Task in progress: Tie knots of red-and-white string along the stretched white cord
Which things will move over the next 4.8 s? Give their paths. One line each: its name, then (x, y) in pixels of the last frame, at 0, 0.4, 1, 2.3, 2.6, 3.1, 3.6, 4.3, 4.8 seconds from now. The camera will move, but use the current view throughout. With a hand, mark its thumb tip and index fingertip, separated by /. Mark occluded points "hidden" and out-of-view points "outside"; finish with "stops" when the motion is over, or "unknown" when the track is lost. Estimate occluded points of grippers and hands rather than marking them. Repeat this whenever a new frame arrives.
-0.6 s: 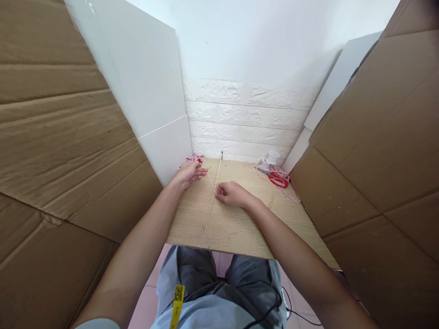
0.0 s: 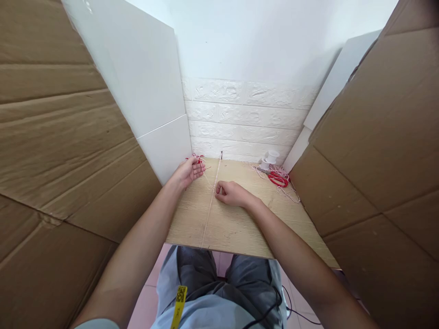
thin pale pink knotting string: (208, 183) (209, 184) (209, 188) (215, 191) stops
left hand: (199, 161)/(199, 162) (204, 165)/(199, 166) (211, 173)/(204, 174) (213, 190)/(210, 196) (210, 192)/(206, 196) (210, 190)/(202, 188) (208, 191)/(202, 189) (206, 191)/(200, 189) (209, 189)/(201, 190)
right hand: (219, 196)/(217, 194) (220, 195)/(219, 191) (224, 193)/(218, 190) (222, 187)/(219, 183) (221, 190)/(218, 187) (221, 194)/(217, 191) (220, 193)/(220, 196) stops

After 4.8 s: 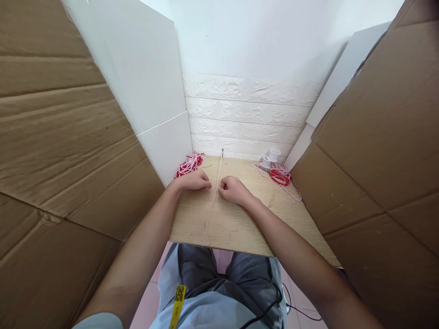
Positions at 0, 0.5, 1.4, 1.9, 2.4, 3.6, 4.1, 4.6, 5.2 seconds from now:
thin pale pink knotting string: (215, 188) (216, 180) (217, 181) (217, 178) (217, 179) (220, 187) stops
left hand: (210, 187)/(202, 188) (215, 178)/(207, 182) (221, 171)/(214, 180) (219, 171)/(215, 178) (221, 171)/(215, 179) (220, 169)/(216, 177) stops
right hand: (222, 189)/(222, 193) (220, 190)/(220, 193) (219, 188)/(219, 192) (216, 183)/(219, 188) (216, 184)/(218, 187) stops

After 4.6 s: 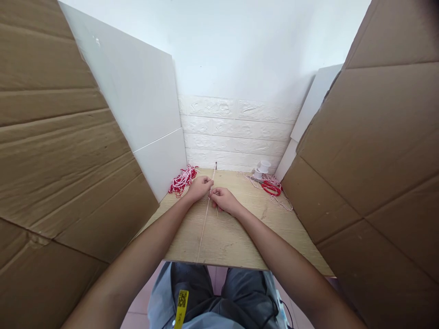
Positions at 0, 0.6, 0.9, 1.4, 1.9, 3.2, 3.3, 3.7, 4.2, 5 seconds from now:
left hand: (212, 182)/(210, 187) (213, 183)/(212, 189) (214, 183)/(211, 190) (214, 183)/(212, 190) (214, 183)/(213, 189) (216, 184)/(208, 195) (218, 185)/(207, 198) (216, 191)/(206, 201) (207, 198)/(209, 199) (211, 203)/(207, 201)

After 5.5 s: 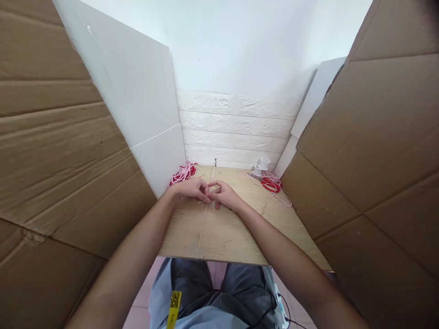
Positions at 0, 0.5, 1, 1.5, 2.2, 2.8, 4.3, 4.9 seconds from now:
left hand: (210, 203)/(205, 199) (208, 197)/(211, 193) (209, 200)/(206, 199) (208, 198)/(203, 199) (206, 196)/(209, 202) (213, 189)/(208, 200) (209, 199)/(204, 203) (207, 200)/(204, 204)
right hand: (207, 197)/(208, 188) (208, 198)/(207, 185) (211, 199)/(207, 186) (230, 186)/(227, 178) (209, 195)/(207, 188) (212, 190)/(214, 185) (221, 208)/(211, 205) (213, 191)/(218, 194)

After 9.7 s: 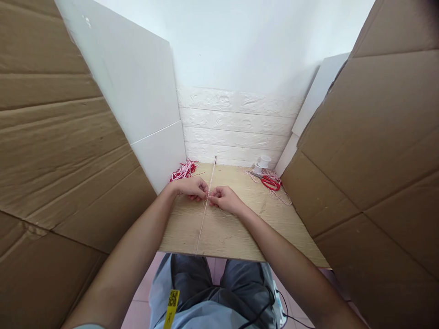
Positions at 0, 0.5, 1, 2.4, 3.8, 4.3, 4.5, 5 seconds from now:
left hand: (205, 200)/(204, 200) (204, 187)/(202, 188) (204, 185)/(199, 187) (206, 193)/(204, 194) (206, 195)/(205, 196) (202, 196)/(202, 199) stops
right hand: (208, 199)/(210, 201) (209, 199)/(212, 199) (209, 199)/(212, 200) (223, 202)/(221, 199) (213, 197)/(211, 198) (214, 198)/(213, 201) stops

